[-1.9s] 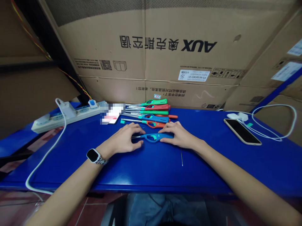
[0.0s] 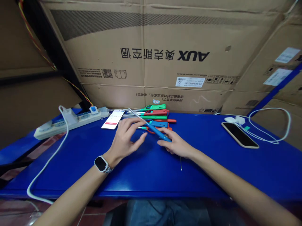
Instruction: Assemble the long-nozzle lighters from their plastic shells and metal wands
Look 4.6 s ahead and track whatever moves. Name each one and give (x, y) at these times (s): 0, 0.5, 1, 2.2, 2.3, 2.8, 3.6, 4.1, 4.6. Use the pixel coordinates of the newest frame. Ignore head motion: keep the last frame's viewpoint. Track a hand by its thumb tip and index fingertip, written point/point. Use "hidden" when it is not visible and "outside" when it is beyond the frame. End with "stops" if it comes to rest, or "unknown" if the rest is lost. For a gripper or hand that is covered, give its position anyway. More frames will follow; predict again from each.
blue long-nozzle lighter: (154, 129) (156, 128) (149, 143) (143, 145) (143, 145) (143, 145) (156, 133) (155, 132) (162, 141)
small teal plastic collar: (127, 133) (127, 133) (127, 133) (127, 133) (127, 133) (128, 133) (120, 114) (122, 117) (138, 107)
left hand: (143, 133)/(146, 124) (134, 142)/(131, 141) (151, 148)/(151, 142) (128, 127)/(130, 129) (126, 129)/(127, 130) (130, 134)/(131, 135) (120, 113)/(123, 110) (124, 115)/(129, 116) (137, 101)/(142, 105)
right hand: (157, 142)/(155, 133) (157, 143)/(160, 136) (156, 148)/(156, 137) (148, 131)/(146, 132) (143, 131)/(142, 133) (133, 133)/(135, 132) (161, 138)/(157, 130) (161, 137)/(157, 131) (157, 134)/(151, 135)

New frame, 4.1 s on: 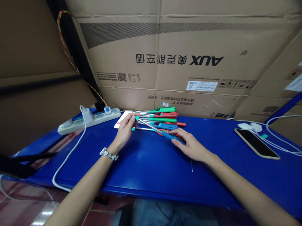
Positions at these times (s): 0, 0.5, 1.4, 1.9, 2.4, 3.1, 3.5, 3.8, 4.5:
blue long-nozzle lighter: (164, 134) (172, 144) (173, 152) (176, 161) (178, 156) (178, 149) (181, 143) (171, 130) (174, 136)
small teal plastic collar: (137, 118) (151, 109) (152, 115) (160, 121) (169, 128) (176, 127) (180, 127) (178, 125) (180, 132)
left hand: (137, 116)/(141, 117) (150, 103)/(154, 108) (151, 110)/(153, 112) (158, 114)/(155, 119) (169, 120)/(169, 123) (180, 135)/(172, 139) (183, 140)/(176, 130) (177, 136)/(174, 136) (179, 141)/(176, 143)
right hand: (172, 139)/(168, 133) (168, 137)/(162, 137) (165, 136)/(160, 140) (163, 136)/(165, 145) (168, 130)/(169, 140) (175, 124)/(166, 139) (181, 118)/(175, 126) (180, 120)/(180, 125) (180, 124)/(185, 139)

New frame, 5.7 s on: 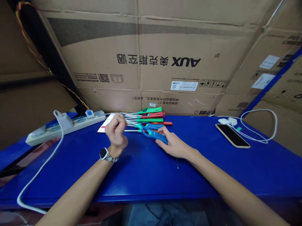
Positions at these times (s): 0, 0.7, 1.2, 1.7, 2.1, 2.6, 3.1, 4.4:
blue long-nozzle lighter: (149, 132) (145, 145) (146, 147) (138, 148) (138, 148) (138, 148) (138, 148) (143, 145)
small teal plastic collar: (139, 127) hidden hidden (124, 150) (124, 150) hidden hidden hidden
small purple-handled screwdriver: (177, 162) (177, 156) (168, 142) (141, 124) (143, 127) (160, 124) (162, 124) (163, 127)
left hand: (123, 121)/(123, 130) (150, 145)/(151, 145) (154, 152)/(153, 146) (134, 127)/(133, 130) (136, 128)/(133, 132) (150, 139)/(149, 136) (152, 136)/(149, 140) (155, 149)/(154, 143)
right hand: (157, 141)/(156, 135) (167, 140)/(167, 138) (161, 135)/(163, 128) (142, 124)/(143, 121) (143, 130)/(145, 128) (161, 123)/(165, 122) (161, 122)/(166, 122) (160, 130)/(163, 126)

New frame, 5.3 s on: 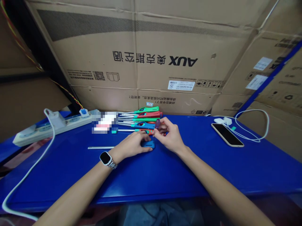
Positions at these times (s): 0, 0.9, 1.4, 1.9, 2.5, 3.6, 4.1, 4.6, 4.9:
left hand: (152, 149)/(151, 143) (166, 117)/(157, 119) (160, 120)/(156, 113) (161, 120)/(159, 118) (161, 120)/(156, 122) (151, 149)/(150, 144) stops
right hand: (154, 131)/(157, 128) (153, 132)/(155, 131) (153, 128)/(149, 128) (149, 128)/(154, 127) (149, 127)/(154, 127) (154, 122)/(149, 120) (155, 121)/(151, 122) (154, 119)/(155, 121) (153, 122)/(160, 123)

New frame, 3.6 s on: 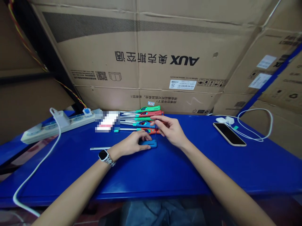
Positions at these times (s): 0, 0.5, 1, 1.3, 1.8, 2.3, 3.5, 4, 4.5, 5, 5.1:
blue long-nozzle lighter: (141, 144) (141, 143) (140, 144) (140, 144) (140, 144) (141, 144) (142, 144) (140, 144) (134, 146) (138, 137) (141, 134)
small purple-handled screwdriver: (156, 130) (157, 130) (156, 129) (157, 129) (156, 130) (157, 129) (156, 129) (160, 127) (168, 147) (162, 147) (162, 147)
left hand: (152, 147)/(152, 142) (152, 147)/(152, 142) (152, 147)/(152, 142) (152, 148)/(152, 142) (152, 148)/(152, 142) (152, 148)/(152, 142) (151, 147)/(152, 142) (150, 149)/(151, 140) (135, 151)/(137, 143) (137, 142)/(140, 130) (133, 137)/(136, 131)
right hand: (155, 121)/(150, 119) (157, 120)/(152, 121) (155, 118)/(156, 120) (154, 121)/(162, 122) (154, 122)/(159, 122) (156, 121)/(157, 123) (156, 121)/(151, 121) (161, 117)/(161, 118) (156, 135)/(158, 138) (148, 146)/(144, 137) (150, 142)/(148, 134)

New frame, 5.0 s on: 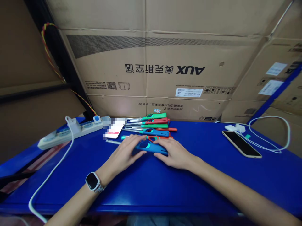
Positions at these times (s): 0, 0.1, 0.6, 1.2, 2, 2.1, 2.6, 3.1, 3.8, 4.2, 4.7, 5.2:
blue long-nozzle lighter: (146, 146) (149, 142) (154, 122) (153, 122) (151, 126) (152, 127) (155, 129) stops
red long-nozzle lighter: hidden hidden hidden hidden hidden hidden hidden hidden (157, 118) (158, 117) (155, 128) (152, 140)
orange-red long-nozzle lighter: (153, 138) (153, 138) (153, 138) (153, 138) (155, 145) (155, 146) stops
blue long-nozzle lighter: (152, 132) (152, 132) (152, 132) (152, 132) (153, 138) (154, 139) (155, 142) (155, 142) (155, 142) (155, 142) (155, 142) hidden
green long-nozzle lighter: (152, 126) (152, 126) (152, 126) (153, 126) (152, 130) (152, 131) (155, 134) stops
left hand: (145, 151)/(148, 138) (141, 146)/(143, 139) (141, 129)/(142, 131) (144, 129)/(143, 125) (140, 130)/(141, 131) (141, 131)/(142, 132) (139, 131)/(141, 131) (141, 129)/(144, 130) (145, 124)/(147, 122) (147, 124)/(149, 122) (139, 114)/(142, 117) (132, 119)/(134, 132)
right hand: (155, 155)/(152, 145) (157, 151)/(155, 142) (164, 126)/(162, 120) (164, 129)/(163, 123) (163, 131)/(160, 126) (162, 133)/(162, 128) (160, 128)/(161, 126) (163, 121)/(162, 117) (166, 121)/(164, 121) (167, 117)/(167, 116) (166, 135)/(168, 136) (148, 146)/(147, 142)

